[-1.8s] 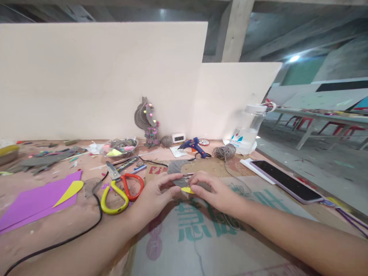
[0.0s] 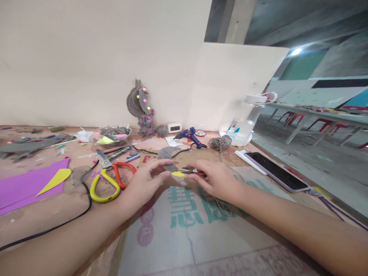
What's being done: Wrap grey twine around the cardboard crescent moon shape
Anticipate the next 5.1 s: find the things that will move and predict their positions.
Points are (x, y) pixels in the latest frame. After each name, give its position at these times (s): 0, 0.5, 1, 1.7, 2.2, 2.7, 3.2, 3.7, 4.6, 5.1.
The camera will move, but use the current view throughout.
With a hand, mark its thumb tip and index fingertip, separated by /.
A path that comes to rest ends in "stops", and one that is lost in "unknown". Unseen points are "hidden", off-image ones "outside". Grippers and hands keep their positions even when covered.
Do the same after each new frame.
twine-wrapped crescent moon with yellow tip: (166, 157) (168, 159) (170, 161) (167, 159) (168, 159) (169, 160) (170, 160) (181, 164) (181, 169) (180, 169)
small metal thread snips: (189, 171) (188, 173) (186, 176) (197, 157) (188, 165) hidden hidden hidden hidden hidden
left hand: (169, 171)/(173, 162) (172, 174)/(176, 165) (174, 177)/(178, 168) (171, 174)/(175, 165) (171, 173)/(176, 165) (174, 177)/(179, 168) (170, 171)/(178, 168) (173, 177)/(180, 169) (176, 186)/(183, 178) (175, 177)/(178, 164)
right hand: (191, 176)/(187, 168) (190, 176)/(188, 171) (189, 180)/(187, 174) (198, 160)/(191, 153) (192, 162)/(186, 161) (186, 174)/(186, 178) (191, 164)/(182, 167) (184, 174)/(182, 179) (184, 175)/(188, 182) (185, 173)/(187, 180)

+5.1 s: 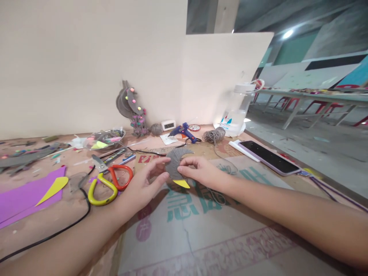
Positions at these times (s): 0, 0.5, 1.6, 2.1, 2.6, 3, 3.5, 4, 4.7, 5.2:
twine-wrapped crescent moon with yellow tip: (173, 165) (165, 161) (162, 160) (160, 159) (160, 160) stops
small metal thread snips: hidden (179, 161) (188, 152) (184, 162) (180, 170) (180, 173) (180, 173) (183, 165) (179, 171) (180, 173)
left hand: (168, 174)/(171, 161) (166, 165)/(167, 159) (163, 163)/(164, 156) (161, 161)/(162, 156) (162, 162)/(163, 156) (162, 162)/(164, 156) (162, 163)/(164, 156) (162, 162)/(164, 156) (164, 163)/(165, 157) (165, 164)/(166, 159)
right hand: (178, 168)/(181, 175) (178, 170)/(177, 174) (194, 153)/(187, 152) (186, 164)/(178, 159) (185, 171)/(177, 169) (185, 174)/(178, 174) (185, 173)/(178, 174) (185, 167)/(179, 164) (182, 173)/(176, 169) (183, 175)/(176, 170)

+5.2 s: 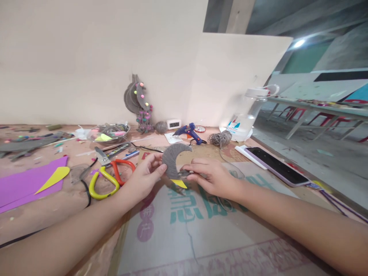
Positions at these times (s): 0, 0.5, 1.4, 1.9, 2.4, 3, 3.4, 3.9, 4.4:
small metal thread snips: (186, 173) (186, 174) (190, 154) (194, 174) (198, 169) (191, 177) (193, 175) stops
left hand: (172, 163)/(172, 158) (172, 163)/(173, 159) (172, 164)/(170, 160) (173, 166)/(173, 162) (160, 173)/(163, 164) (177, 172)/(177, 168) (175, 171)/(176, 169) (172, 165)/(171, 176) (172, 168)/(170, 176)
right hand: (189, 176)/(181, 170) (188, 177)/(180, 172) (194, 158)/(188, 150) (184, 177)/(183, 179) (186, 172)/(189, 178) (182, 179)/(180, 182) (182, 178)/(181, 181) (183, 177)/(181, 180) (182, 178)/(183, 177)

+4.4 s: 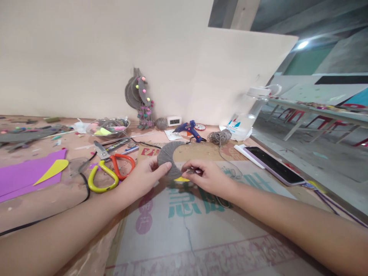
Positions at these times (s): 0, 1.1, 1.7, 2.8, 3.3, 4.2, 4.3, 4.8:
twine-wrapped crescent moon with yellow tip: (166, 158) (175, 163) (171, 160) (171, 160) stops
small metal thread snips: (194, 171) (198, 167) (188, 169) stops
left hand: (172, 164)/(170, 171) (183, 175)/(185, 173) (179, 170)/(181, 167) (180, 173)/(182, 167) (180, 173)/(183, 167) stops
right hand: (182, 174)/(182, 174) (189, 169)/(186, 166) (193, 171)/(190, 168) stops

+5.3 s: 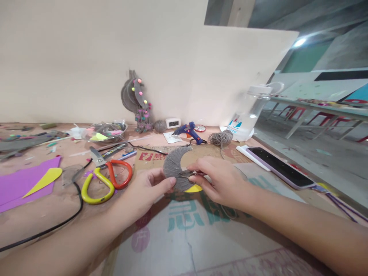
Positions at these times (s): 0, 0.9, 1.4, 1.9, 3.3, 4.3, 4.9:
small metal thread snips: (187, 174) (186, 176) (189, 176) (187, 177) (197, 177) (193, 178) (196, 174)
right hand: (194, 177)/(190, 172) (192, 177)/(189, 175) (193, 178)/(189, 173) (193, 178)/(189, 175) (186, 178)/(186, 179) (182, 181)/(184, 186) (183, 176)/(185, 182)

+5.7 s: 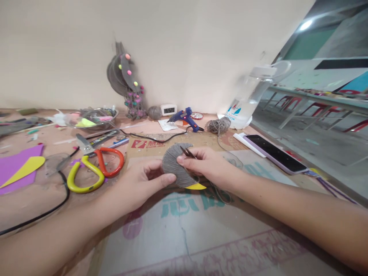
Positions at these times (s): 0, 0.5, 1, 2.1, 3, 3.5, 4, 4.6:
twine-wrapped crescent moon with yellow tip: (172, 163) (171, 158) (170, 155) stops
small metal thread snips: (189, 154) (188, 153) (192, 161) (185, 162) (182, 164) (183, 163) (190, 163) (186, 163)
left hand: (179, 177)/(186, 168) (175, 169)/(176, 178) (175, 172)/(181, 168) (171, 166)/(174, 170) (171, 168)/(175, 172) stops
right hand: (177, 159)/(185, 169) (179, 156)/(185, 167) (178, 164)/(179, 170) (187, 165)/(183, 158) (186, 165)/(183, 162) (185, 165)/(183, 163) stops

